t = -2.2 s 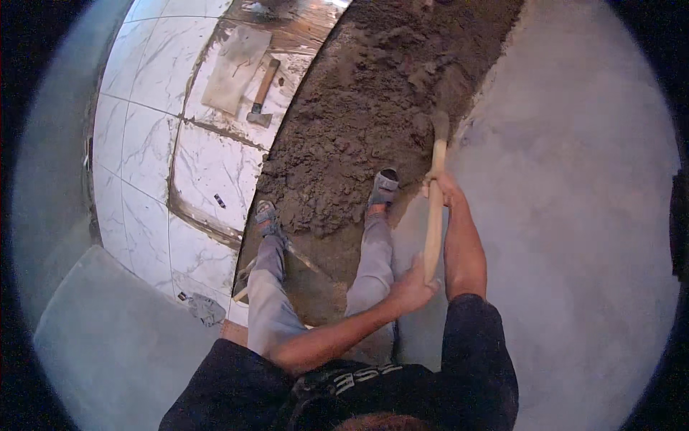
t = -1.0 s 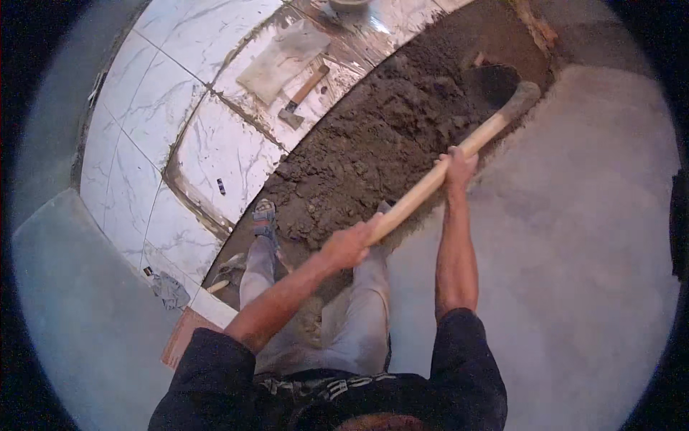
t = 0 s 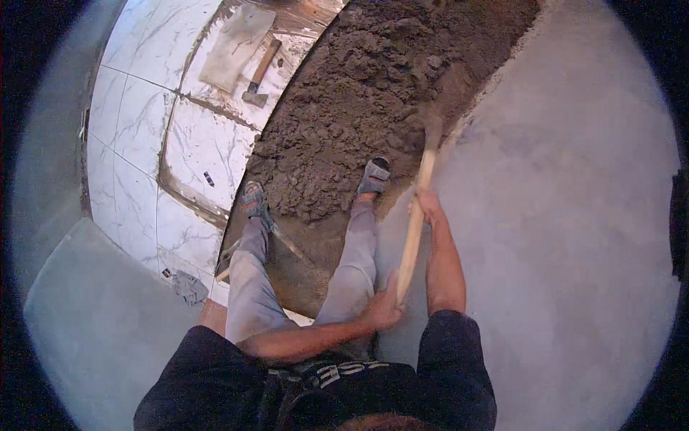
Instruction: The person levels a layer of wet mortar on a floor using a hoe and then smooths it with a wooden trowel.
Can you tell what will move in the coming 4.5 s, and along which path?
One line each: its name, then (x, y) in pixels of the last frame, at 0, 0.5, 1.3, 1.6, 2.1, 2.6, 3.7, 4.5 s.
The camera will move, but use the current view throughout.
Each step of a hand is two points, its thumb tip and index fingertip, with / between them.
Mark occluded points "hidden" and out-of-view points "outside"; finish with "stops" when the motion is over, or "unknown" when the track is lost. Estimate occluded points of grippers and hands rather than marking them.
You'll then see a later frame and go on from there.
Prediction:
hoe with long wooden handle: (420, 199) (431, 223) (327, 145) (368, 157) (455, 141) (517, 96) (573, 23) (547, 66)
left hand: (415, 308)/(407, 269) (423, 313)/(412, 274) (242, 250)/(244, 224) (266, 254)/(269, 228) (315, 265)/(318, 234) (425, 237)/(416, 191) (578, 74)/(563, 53) (572, 135)/(555, 117)
right hand: (437, 186)/(437, 186) (427, 197)/(427, 199) (311, 149)/(318, 151) (361, 157)/(366, 158) (431, 148)/(437, 148) (494, 98)/(498, 104) (563, 18)/(563, 22) (529, 67)/(526, 73)

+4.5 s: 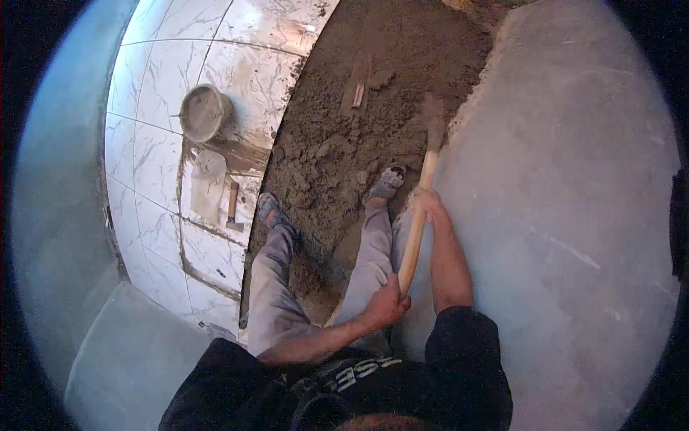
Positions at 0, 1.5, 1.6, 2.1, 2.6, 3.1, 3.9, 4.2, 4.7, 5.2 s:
hoe with long wooden handle: (423, 194) (307, 204) (337, 196) (413, 182) (444, 151) (502, 55) (498, 100) (473, 121) (439, 177) (410, 215)
left hand: (407, 294)/(394, 280) (217, 300)/(220, 277) (243, 289)/(244, 268) (359, 291)/(354, 268) (399, 266)/(391, 240) (492, 119)/(481, 100) (482, 183)/(470, 164) (456, 216)/(444, 197) (409, 269)/(401, 251) (396, 296)/(389, 280)
right hand: (416, 185)/(415, 189) (287, 211)/(289, 210) (321, 197)/(322, 196) (413, 170)/(415, 172) (439, 139)/(443, 140) (485, 68)/(501, 65) (482, 119)/(494, 109) (459, 141)/(478, 131) (421, 194)/(442, 184) (409, 221)/(423, 215)

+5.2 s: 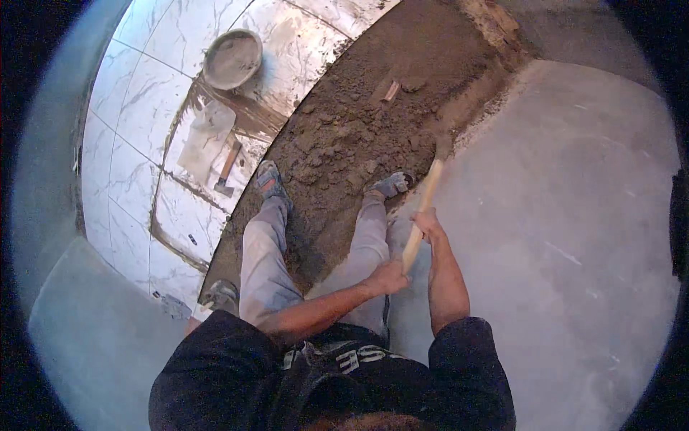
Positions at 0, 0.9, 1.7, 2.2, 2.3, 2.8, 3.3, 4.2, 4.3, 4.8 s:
hoe with long wooden handle: (424, 207) (419, 202) (317, 242) (428, 200) (433, 189) (423, 221) (397, 242) (389, 251) (388, 253) (365, 260)
left hand: (410, 277)/(401, 263) (397, 279)/(386, 258) (235, 328)/(235, 306) (377, 285)/(381, 262) (401, 270)/(399, 252) (416, 302)/(406, 287) (390, 317)/(380, 299) (386, 314)/(373, 314) (384, 312)/(373, 310) (335, 325)/(332, 305)
right hand: (417, 212)/(428, 210) (416, 176)/(418, 179) (304, 236)/(308, 234) (450, 189)/(450, 190) (445, 176)/(446, 177) (418, 213)/(425, 205) (394, 232)/(396, 226) (382, 221)/(382, 223) (382, 221)/(383, 223) (369, 227)/(371, 229)

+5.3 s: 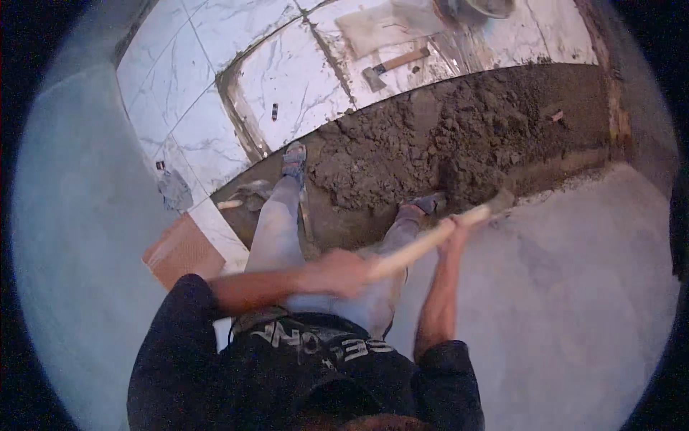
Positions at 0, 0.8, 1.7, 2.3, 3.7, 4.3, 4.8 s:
hoe with long wooden handle: (441, 232) (442, 233) (373, 190) (344, 200) (256, 245) (232, 240) (221, 236)
left hand: (358, 283)/(369, 261) (347, 281)/(364, 253) (297, 246)/(305, 212) (297, 228)/(303, 205) (251, 270)/(256, 256) (225, 264)/(228, 248) (214, 256)/(217, 246)
right hand: (453, 212)/(449, 212) (455, 214)/(453, 215) (425, 217)/(427, 204) (497, 273)/(498, 266) (406, 323)/(420, 310) (396, 327)/(409, 315) (394, 328)/(406, 314)

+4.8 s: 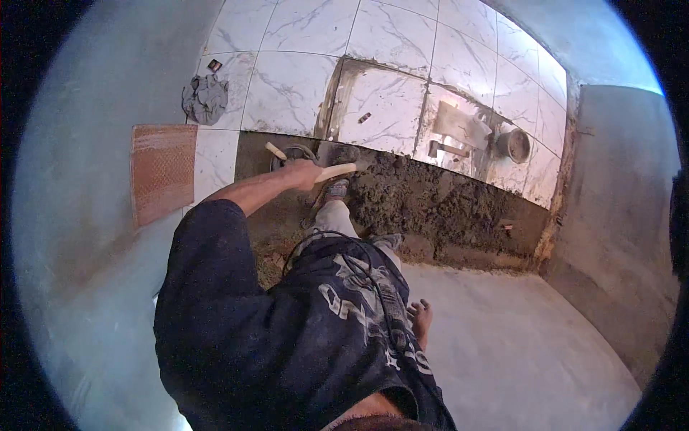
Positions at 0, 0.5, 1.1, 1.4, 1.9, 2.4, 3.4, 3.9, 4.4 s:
hoe with long wooden handle: (334, 170) (327, 168) (337, 170) (349, 180) (368, 182) (365, 156) (378, 180) (372, 178) (369, 176)
dark bucket with a trowel in it: (293, 159) (293, 159) (293, 159) (293, 159) (293, 159) (293, 159) (316, 208) (395, 259) (435, 288)
left hand: (307, 181)/(314, 175) (308, 181)/(316, 173) (343, 182)/(350, 165) (339, 174)/(329, 172) (328, 173)/(327, 169) (347, 171)/(346, 170) (348, 157)/(350, 145) (339, 147)/(341, 135) (340, 156)/(338, 145)
right hand: (418, 302)/(421, 297) (419, 295)/(423, 290) (418, 292)/(422, 287) (423, 274)/(425, 269) (408, 269)/(411, 265) (296, 208)/(300, 199) (309, 204)/(307, 210) (388, 254)/(384, 255) (456, 307)/(454, 305)

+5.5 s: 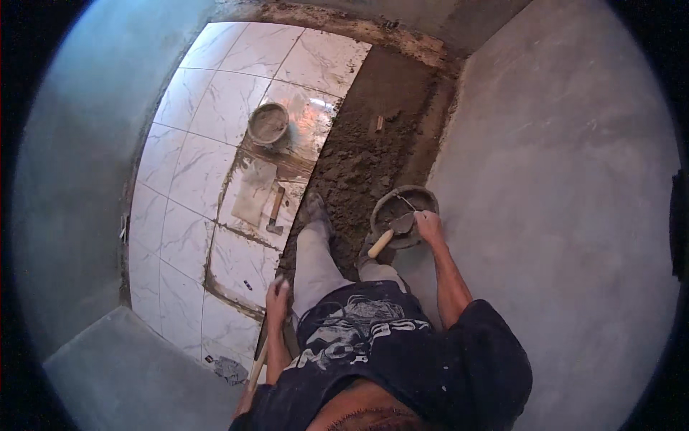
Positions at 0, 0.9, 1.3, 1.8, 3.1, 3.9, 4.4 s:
dark bucket with a trowel in it: (405, 217) (424, 170) (411, 178) (425, 171) stops
flat wooden trowel: (380, 123) (380, 123) (380, 123) (386, 119) (392, 118) (379, 121) (392, 114)
left hand: (290, 282)/(286, 275) (357, 239)/(371, 246) (383, 240)/(389, 250) (324, 140)/(316, 133) (319, 139)/(306, 121) stops
right hand: (416, 211)/(419, 217) (432, 165)/(436, 173) (414, 179)/(416, 184) (378, 126)/(381, 124) (400, 119)/(403, 126) (381, 122)/(387, 126) (398, 111)/(400, 114)

